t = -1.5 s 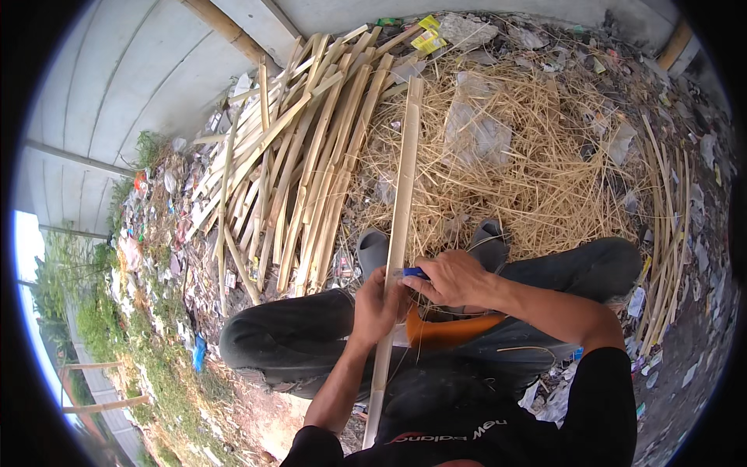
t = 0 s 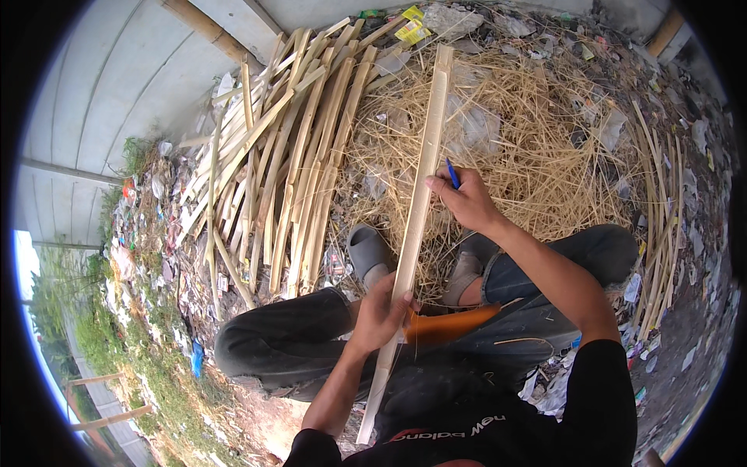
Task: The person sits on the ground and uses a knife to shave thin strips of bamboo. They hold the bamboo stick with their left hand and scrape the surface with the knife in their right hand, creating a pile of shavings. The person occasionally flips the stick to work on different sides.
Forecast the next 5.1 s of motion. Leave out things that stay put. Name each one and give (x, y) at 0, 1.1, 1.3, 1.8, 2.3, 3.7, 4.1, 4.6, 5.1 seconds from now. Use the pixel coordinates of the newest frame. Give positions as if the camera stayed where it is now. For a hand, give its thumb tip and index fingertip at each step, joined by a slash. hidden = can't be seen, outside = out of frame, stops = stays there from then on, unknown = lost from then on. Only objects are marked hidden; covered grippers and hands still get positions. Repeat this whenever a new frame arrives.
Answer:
long flat bamboo strip: (412, 245) (438, 239) (416, 261) (385, 276) (390, 275) (393, 273) (395, 273) (398, 275) (394, 283)
blue-handled knife: (454, 176) (502, 140) (458, 182) (408, 265) (461, 165) (436, 178) (426, 217) (446, 181) (422, 233)
left hand: (409, 293)/(409, 275) (416, 313)/(412, 291) (417, 297)/(401, 264) (398, 289)/(377, 258) (406, 296)/(391, 259) (397, 299)/(396, 268) (398, 300)/(398, 268) (397, 316)/(407, 274) (397, 310)/(404, 278)
right hand: (428, 182)/(438, 196) (480, 124)/(483, 138) (430, 189)/(441, 198) (401, 276)/(420, 262) (453, 163)/(458, 183) (422, 203)/(443, 199) (417, 228)/(442, 225) (435, 191)/(458, 186) (419, 221)/(446, 220)

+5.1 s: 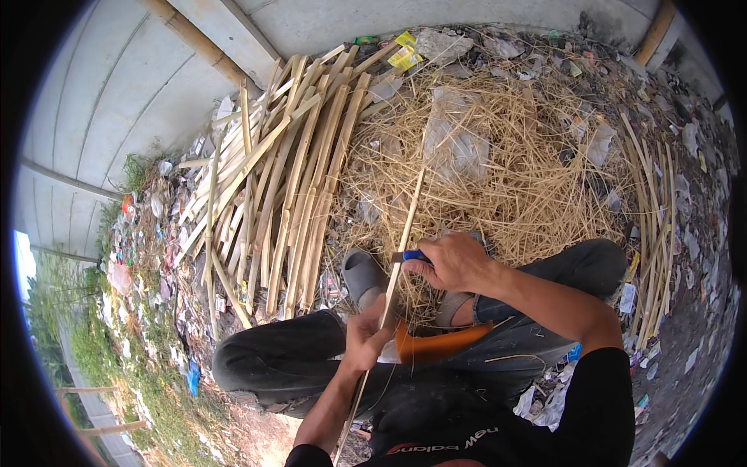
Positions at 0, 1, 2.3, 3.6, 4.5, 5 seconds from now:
long flat bamboo strip: (388, 304) (394, 306) (382, 306) (405, 329) (405, 316) (431, 301)
blue-handled knife: (413, 256) (454, 198) (426, 217) (559, 284) (478, 159) (433, 88)
left hand: (390, 330)/(397, 299) (394, 339)/(394, 298) (398, 291)/(385, 268) (421, 341)/(403, 299) (408, 346)/(390, 302) (414, 343)/(406, 304)
right hand: (410, 244)/(437, 243) (429, 200)/(430, 208) (412, 232)/(432, 228) (516, 307)/(524, 292) (455, 166)/(466, 174) (432, 95)/(439, 92)

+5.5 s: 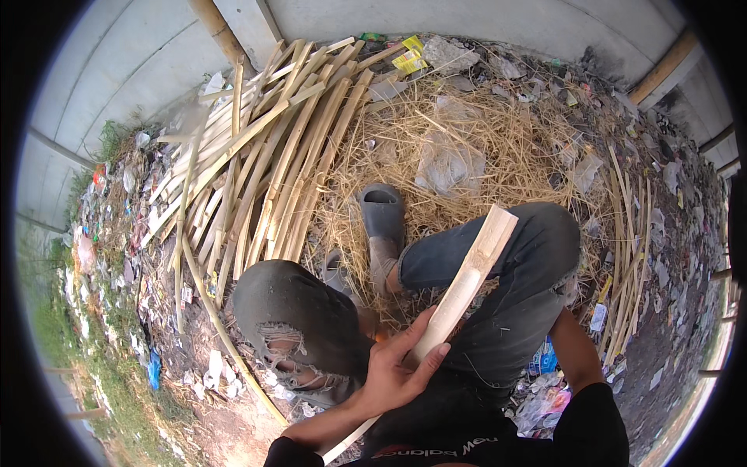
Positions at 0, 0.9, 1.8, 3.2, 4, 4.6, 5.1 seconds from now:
long flat bamboo strip: (441, 325) (403, 344) (455, 324) (449, 283) (434, 301) (399, 321) (403, 296)
blue-handled knife: (467, 148) (521, 277) (554, 247) (470, 277) (459, 285) (541, 247) (528, 238)
left hand: (443, 349)/(432, 308) (419, 348)/(388, 313) (405, 374)/(406, 362) (444, 298)/(428, 290) (407, 334)/(391, 328) (305, 407)/(292, 403) (326, 376)/(311, 364)
right hand: (517, 250)/(522, 247) (515, 262)/(511, 268) (563, 217)/(559, 228) (476, 281)/(482, 287) (457, 287)/(469, 298) (535, 240)/(535, 267) (528, 240)/(531, 263)

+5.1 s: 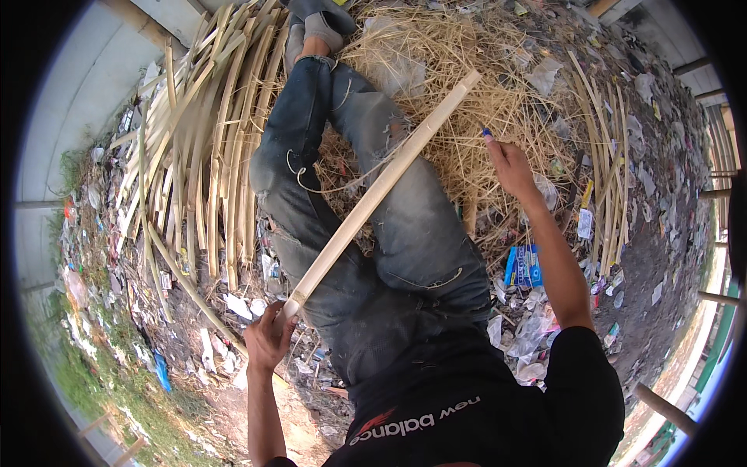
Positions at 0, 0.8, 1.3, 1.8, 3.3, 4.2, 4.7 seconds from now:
long flat bamboo strip: (360, 217) (358, 208) (351, 205) (349, 204) (377, 188) (389, 168) (381, 172)
blue-handled knife: (488, 137) (434, 141) (463, 121) (430, 132) (403, 166) (427, 182) (558, 155)
left hand: (295, 318)/(280, 309) (277, 309)/(264, 296) (267, 310)/(255, 300) (270, 299)/(255, 289) (361, 217)/(351, 216) (377, 187)/(370, 189) (365, 200)/(356, 211)
right hand: (486, 137)/(497, 165) (434, 134)/(455, 155) (458, 122)/(473, 150) (431, 128)/(449, 145) (405, 162)/(420, 180) (417, 197)/(404, 193) (579, 147)/(566, 138)

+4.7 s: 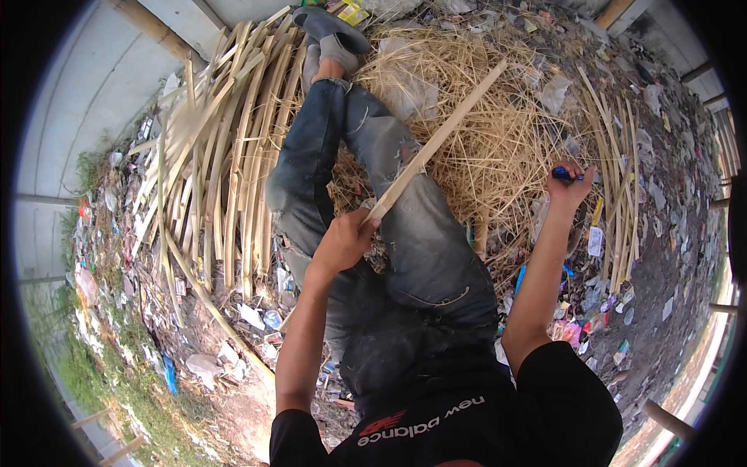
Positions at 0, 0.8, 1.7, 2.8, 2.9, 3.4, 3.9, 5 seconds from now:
long flat bamboo strip: (393, 193) (404, 186) (405, 202) (376, 245) (375, 245) (385, 244) (407, 227) (429, 212)
blue-handled knife: (565, 174) (420, 188) (423, 195) (522, 157) (513, 160) (432, 211) (464, 179) (447, 219)
left hand: (378, 220)/(368, 229) (396, 205)/(385, 213) (388, 228)/(377, 232) (272, 322)/(266, 323) (275, 320)/(269, 322) (305, 306)/(300, 304) (374, 264)/(364, 265) (398, 245)/(391, 241)
right hand: (586, 165)/(573, 157) (414, 192)/(434, 200) (416, 199)/(432, 198) (518, 153)/(519, 169) (506, 158)/(508, 174) (444, 202)/(456, 216) (459, 181)/(464, 199) (442, 223)/(452, 217)

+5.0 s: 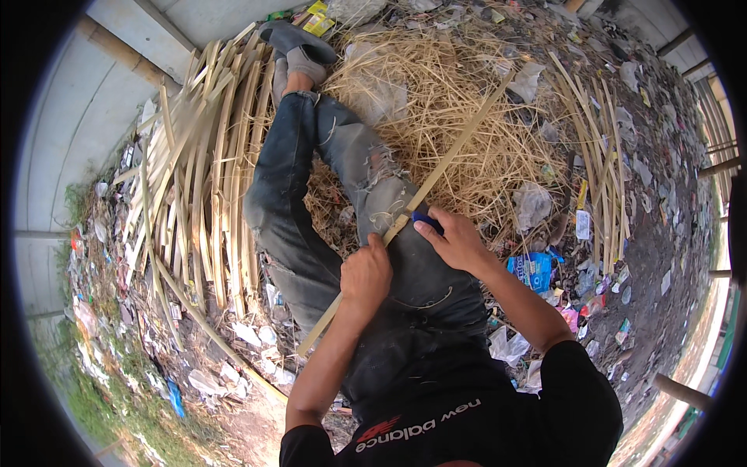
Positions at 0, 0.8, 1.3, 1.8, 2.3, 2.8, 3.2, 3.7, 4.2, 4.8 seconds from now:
long flat bamboo strip: (406, 215) (402, 220) (390, 229) (363, 243) (354, 247) (354, 248) (352, 246) (348, 236) (345, 236) (357, 233)
blue-handled knife: (425, 219) (432, 208) (420, 218) (455, 178) (526, 143) (489, 158) (473, 165) (438, 168) (480, 141) (500, 153)
left hand: (378, 251)/(371, 247) (376, 258)/(365, 258) (336, 293)/(330, 292) (270, 328)/(270, 330) (245, 337)/(245, 341) (247, 338)/(244, 342) (251, 333)/(247, 339) (256, 327)/(249, 335) (255, 332)/(245, 340) (259, 325)/(252, 341)
right hand: (419, 224)/(431, 217) (422, 214)/(430, 209) (422, 216)/(431, 209) (454, 182)/(462, 184) (515, 140)/(517, 151) (475, 145)/(476, 160) (453, 160)/(457, 173) (423, 179)/(436, 179) (456, 147)/(464, 160) (489, 149)/(490, 163)

